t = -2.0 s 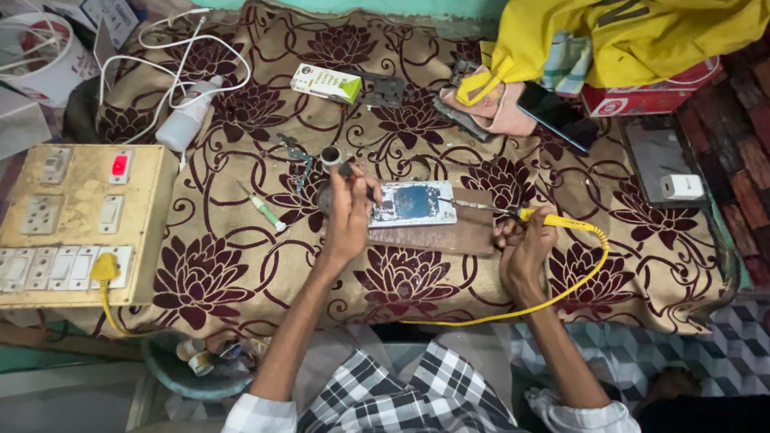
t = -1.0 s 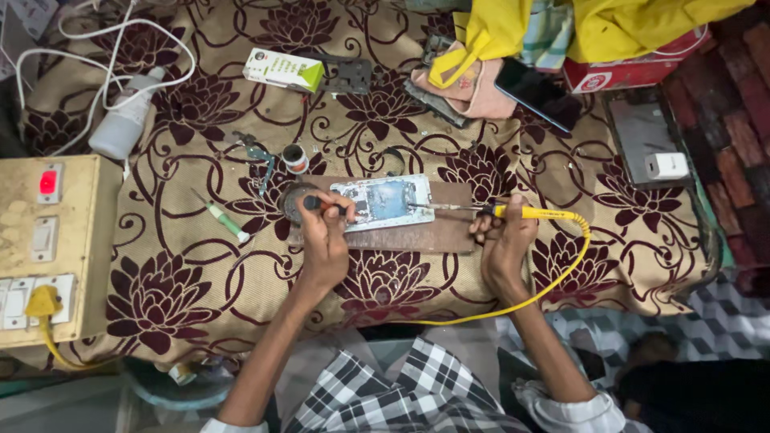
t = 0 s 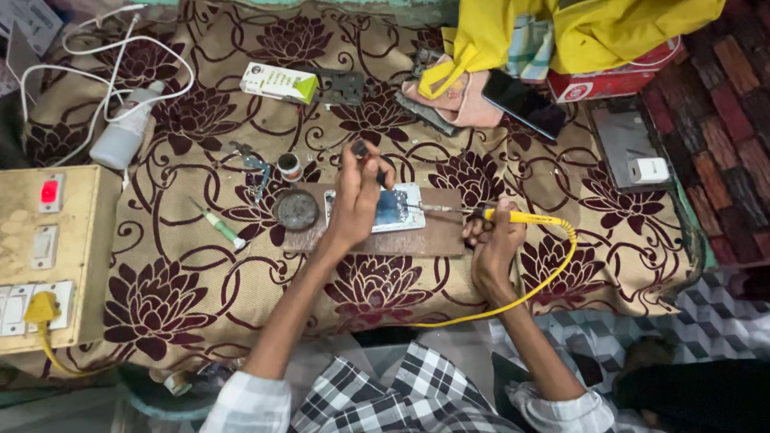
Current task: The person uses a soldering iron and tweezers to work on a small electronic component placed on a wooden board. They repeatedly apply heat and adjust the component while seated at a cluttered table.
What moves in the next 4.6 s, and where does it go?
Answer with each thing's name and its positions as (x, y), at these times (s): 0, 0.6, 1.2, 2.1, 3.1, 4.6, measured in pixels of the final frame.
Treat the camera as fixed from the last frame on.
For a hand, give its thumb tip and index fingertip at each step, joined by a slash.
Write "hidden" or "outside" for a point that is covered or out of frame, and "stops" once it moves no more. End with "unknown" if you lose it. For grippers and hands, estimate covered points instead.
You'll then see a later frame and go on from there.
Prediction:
left hand: (370, 159)/(379, 160) (383, 170)/(385, 169) (375, 165)/(377, 168) (367, 166)/(372, 162) stops

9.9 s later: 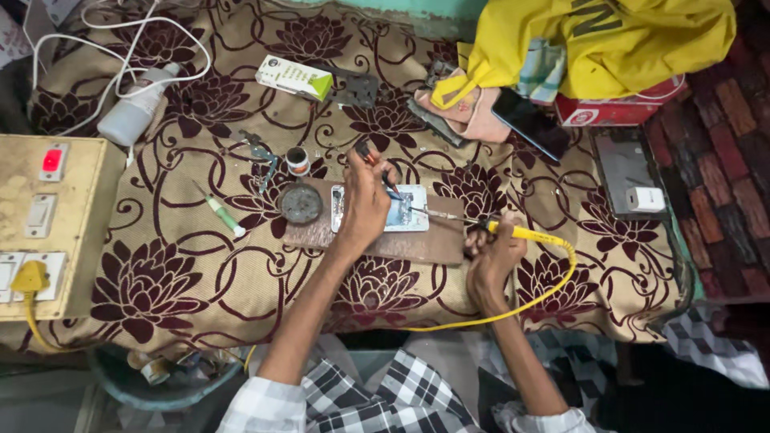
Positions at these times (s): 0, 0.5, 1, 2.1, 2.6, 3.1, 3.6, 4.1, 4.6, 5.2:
left hand: (379, 166)/(379, 162) (377, 171)/(379, 159) (382, 166)/(382, 163) (379, 175)/(381, 161) (377, 173)/(383, 162) (383, 167)/(385, 160) (383, 174)/(384, 160) (389, 175)/(395, 163) (389, 172)/(391, 166) (383, 177)/(389, 163)
right hand: (507, 219)/(498, 229) (502, 216)/(495, 230) (502, 214)/(493, 228) (497, 216)/(490, 227) (505, 217)/(497, 230) (507, 219)/(494, 228) (522, 224)/(510, 232) (502, 217)/(496, 231) (505, 217)/(498, 231) (498, 213)/(491, 228)

